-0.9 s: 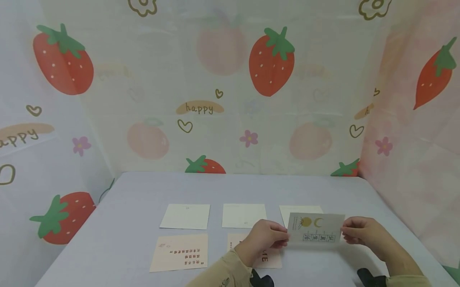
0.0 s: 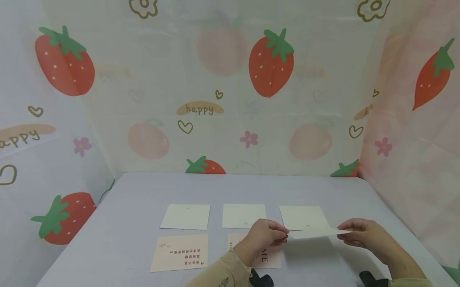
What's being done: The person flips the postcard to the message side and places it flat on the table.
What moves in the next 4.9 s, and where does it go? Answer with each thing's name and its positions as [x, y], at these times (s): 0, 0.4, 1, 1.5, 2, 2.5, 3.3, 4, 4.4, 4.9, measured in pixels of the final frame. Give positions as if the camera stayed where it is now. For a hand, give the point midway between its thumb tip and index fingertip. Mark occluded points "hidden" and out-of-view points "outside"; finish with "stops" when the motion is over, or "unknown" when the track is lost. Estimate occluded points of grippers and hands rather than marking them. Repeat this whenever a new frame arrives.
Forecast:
white postcard with yellow drawing and blue characters: [316, 234] [316, 237] [316, 238] [314, 238] [314, 240] [316, 245] [317, 249] [319, 250] [319, 250] [314, 253]
left hand: [281, 227] [281, 226] [280, 224] [278, 223] [278, 227] [279, 232] [282, 239] [284, 241] [284, 242] [283, 236]
right hand: [328, 225] [327, 226] [327, 230] [329, 231] [328, 233] [330, 236] stops

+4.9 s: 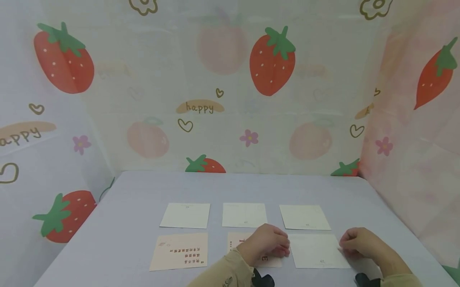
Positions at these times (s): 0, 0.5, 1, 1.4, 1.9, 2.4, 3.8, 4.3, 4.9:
left hand: [282, 235] [273, 229] [251, 222] [236, 224] [226, 228] [219, 226] [221, 220] stops
right hand: [330, 238] [314, 225] [297, 219] [288, 220] [278, 228] [277, 230] [273, 233] [274, 233] [274, 226]

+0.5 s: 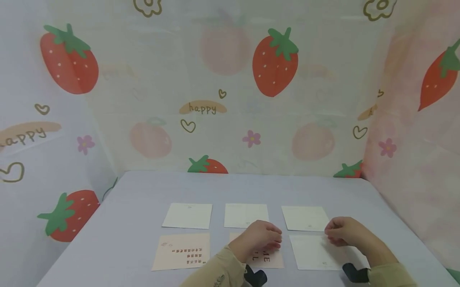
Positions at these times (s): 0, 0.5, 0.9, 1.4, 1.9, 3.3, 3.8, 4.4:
left hand: [275, 230] [253, 223] [238, 224] [228, 229] [221, 227] [223, 220] stops
right hand: [316, 226] [300, 220] [290, 221] [281, 229] [279, 231] [275, 234] [276, 234] [276, 227]

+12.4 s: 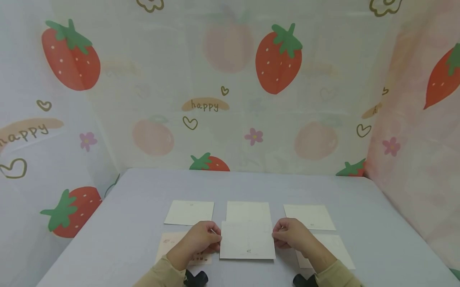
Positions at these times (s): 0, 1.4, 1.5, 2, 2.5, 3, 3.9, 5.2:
left hand: [220, 231] [222, 237] [222, 236] [223, 235] [224, 234] [222, 230] [202, 223] [156, 220]
right hand: [267, 228] [269, 234] [269, 233] [270, 233] [271, 233] [267, 227] [237, 219] [216, 233]

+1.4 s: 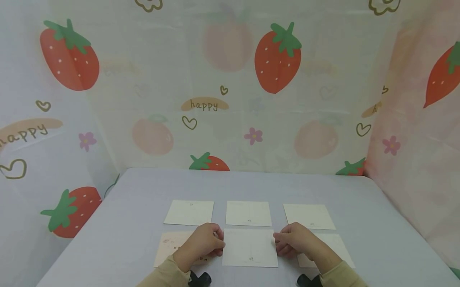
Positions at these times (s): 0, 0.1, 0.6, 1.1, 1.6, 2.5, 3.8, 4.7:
left hand: [221, 237] [222, 236] [223, 234] [223, 234] [222, 230] [201, 223] [156, 220] [157, 221]
right hand: [269, 233] [269, 233] [270, 233] [270, 233] [267, 227] [236, 219] [216, 232] [215, 233]

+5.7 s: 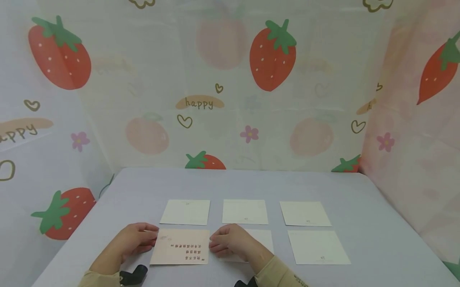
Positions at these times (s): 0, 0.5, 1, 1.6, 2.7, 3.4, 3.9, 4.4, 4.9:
pink postcard with red Chinese text: [180, 246] [181, 245] [181, 244] [182, 242] [185, 233] stops
right hand: [210, 233] [210, 234] [209, 234] [208, 235] [211, 227] [211, 226] stops

